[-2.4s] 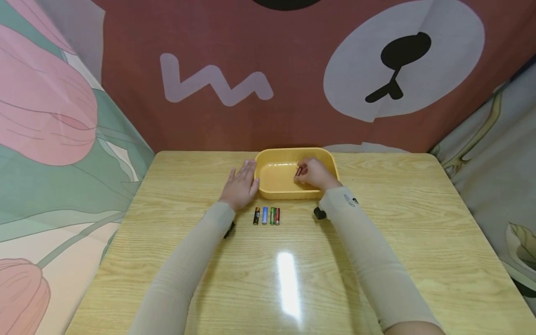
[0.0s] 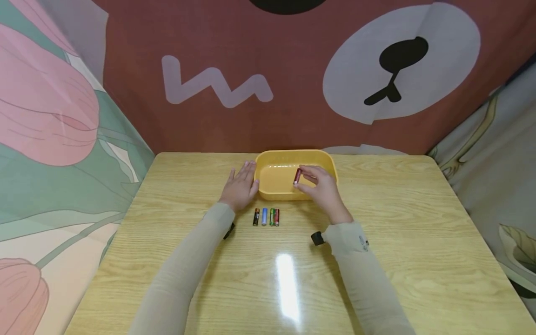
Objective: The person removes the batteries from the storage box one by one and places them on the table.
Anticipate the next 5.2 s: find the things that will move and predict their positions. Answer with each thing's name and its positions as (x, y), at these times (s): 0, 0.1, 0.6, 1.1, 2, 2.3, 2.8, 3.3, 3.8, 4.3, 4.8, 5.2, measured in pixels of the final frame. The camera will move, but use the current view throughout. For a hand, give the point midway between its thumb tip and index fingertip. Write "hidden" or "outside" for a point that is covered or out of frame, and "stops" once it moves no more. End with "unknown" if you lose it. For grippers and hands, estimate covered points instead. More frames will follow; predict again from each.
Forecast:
red battery: (297, 176) (297, 178) (297, 186) (295, 194) (291, 207) (288, 210) (289, 212) (287, 216) stops
right hand: (299, 177) (298, 178) (300, 186) (297, 196) (293, 208) (290, 211) (290, 212) (287, 215) stops

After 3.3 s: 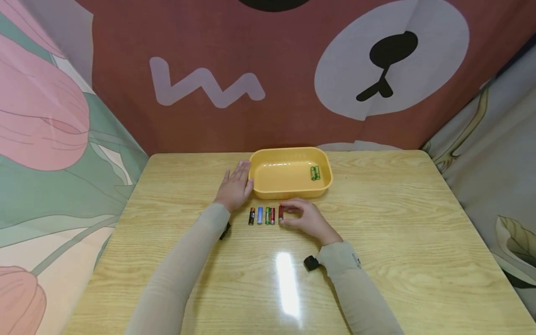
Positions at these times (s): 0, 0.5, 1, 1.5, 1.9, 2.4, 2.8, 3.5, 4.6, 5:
right hand: (282, 214) (281, 215) (281, 215) (281, 216) (281, 216) (282, 215) (283, 213) (287, 209) (307, 182) (311, 176)

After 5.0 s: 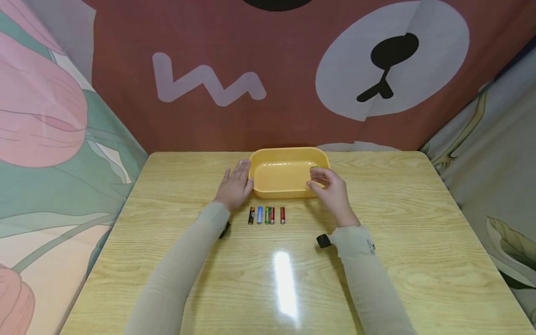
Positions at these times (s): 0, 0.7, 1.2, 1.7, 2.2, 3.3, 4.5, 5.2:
green battery: (312, 170) (312, 170) (312, 170) hidden hidden (305, 173) (299, 165) (300, 161)
right hand: (311, 176) (311, 168) (314, 167) (314, 169) (314, 171) (307, 178) (301, 165) (302, 162)

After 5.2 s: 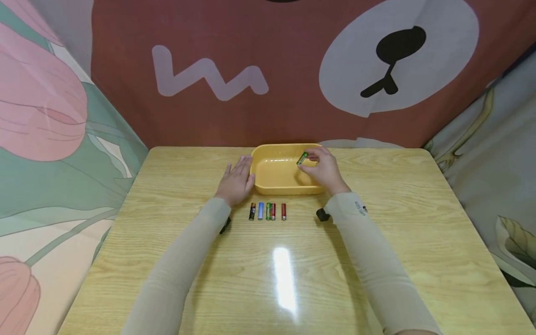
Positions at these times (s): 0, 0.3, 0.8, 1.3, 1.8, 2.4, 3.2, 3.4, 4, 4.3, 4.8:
green battery: (302, 158) (303, 159) (302, 162) (302, 167) (302, 174) (301, 186) (293, 207) (293, 210) stops
right hand: (304, 158) (305, 159) (304, 161) (304, 166) (304, 173) (303, 186) (295, 208) (295, 210) stops

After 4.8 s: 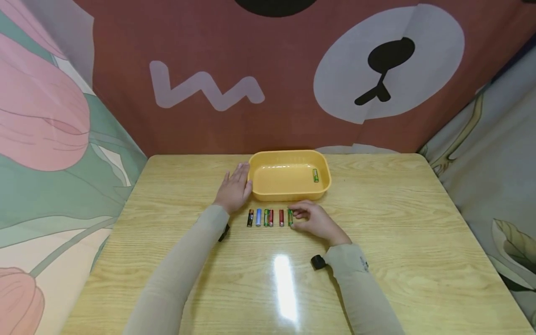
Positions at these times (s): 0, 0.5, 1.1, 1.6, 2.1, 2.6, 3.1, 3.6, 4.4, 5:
right hand: (292, 218) (293, 218) (292, 219) (292, 216) (299, 209) (305, 196) (310, 188) (311, 177) (312, 172) (317, 174)

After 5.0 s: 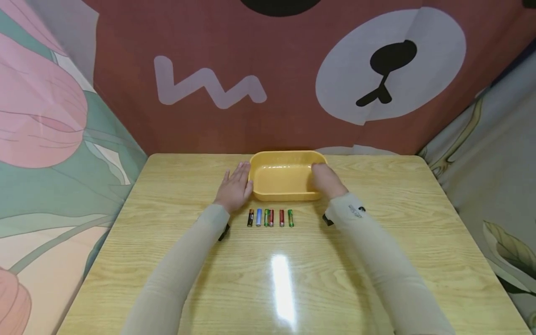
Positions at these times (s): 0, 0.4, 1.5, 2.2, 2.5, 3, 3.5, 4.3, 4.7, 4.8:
right hand: (317, 175) (315, 176) (309, 181) (308, 178) (308, 171) (304, 172) (302, 173) stops

